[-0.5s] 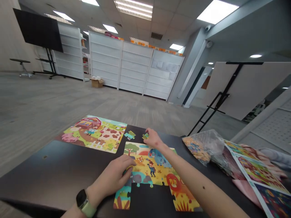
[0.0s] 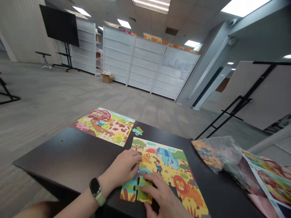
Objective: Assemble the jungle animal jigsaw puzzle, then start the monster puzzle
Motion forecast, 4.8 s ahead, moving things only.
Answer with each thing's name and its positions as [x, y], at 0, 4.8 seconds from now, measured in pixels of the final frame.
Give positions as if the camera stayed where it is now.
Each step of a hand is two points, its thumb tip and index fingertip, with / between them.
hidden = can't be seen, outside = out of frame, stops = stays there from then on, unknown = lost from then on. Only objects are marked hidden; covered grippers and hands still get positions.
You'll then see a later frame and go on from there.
green and yellow jigsaw piece: [145, 190] [170, 217]
left hand: [137, 164]/[141, 166] [118, 143]/[122, 141]
right hand: [152, 207]/[141, 197] outside

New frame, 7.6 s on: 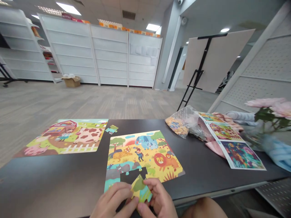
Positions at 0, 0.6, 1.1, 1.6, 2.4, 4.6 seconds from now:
green and yellow jigsaw piece: [141, 190] [134, 186] [128, 184] [123, 184] [138, 180] hidden
teal corner jigsaw piece with orange plant: [111, 184] [111, 184] [110, 190] [113, 190] [114, 192] [114, 192]

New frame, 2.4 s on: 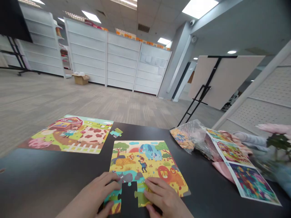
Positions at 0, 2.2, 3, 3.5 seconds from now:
green and yellow jigsaw piece: [142, 195] hidden [138, 202] hidden
teal and green jigsaw piece: [116, 133] [116, 133] [128, 178] [134, 185]
right hand: [152, 203]/[141, 198] [116, 139]/[118, 132] [134, 168]/[130, 165] [136, 209]/[129, 201]

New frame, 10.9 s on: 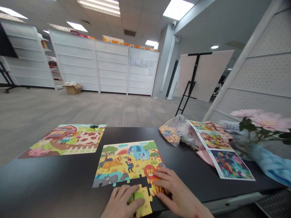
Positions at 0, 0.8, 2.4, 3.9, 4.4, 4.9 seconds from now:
green and yellow jigsaw piece: [135, 199] [134, 194] [123, 191] [126, 199] [123, 197] [127, 196]
yellow jigsaw piece with grass: [144, 203] [145, 191] hidden [143, 191] [142, 191] [138, 191]
left hand: [140, 217]/[141, 201] [139, 201]/[144, 188] [150, 192]/[155, 188] [128, 205]/[131, 188] [123, 205]/[124, 187] [126, 204]/[129, 187]
right hand: [159, 194]/[151, 186] [162, 199]/[153, 176] [165, 190]/[161, 182] [166, 194]/[160, 181] [149, 200]/[141, 188] [145, 198]/[137, 188]

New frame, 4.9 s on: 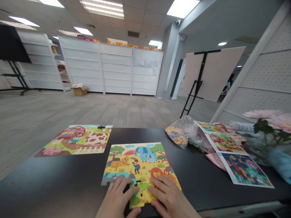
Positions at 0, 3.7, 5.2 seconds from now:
green and yellow jigsaw piece: [135, 199] [137, 188] [137, 188]
teal and green jigsaw piece: hidden [106, 185] [123, 209]
teal corner jigsaw piece with orange plant: hidden [140, 212] [110, 191]
yellow jigsaw piece with grass: [147, 194] [146, 187] [146, 187]
left hand: [135, 206]/[138, 189] [105, 185]/[109, 174] [103, 190]/[110, 178]
right hand: [155, 202]/[146, 191] [141, 206]/[139, 196] [126, 217]/[128, 212]

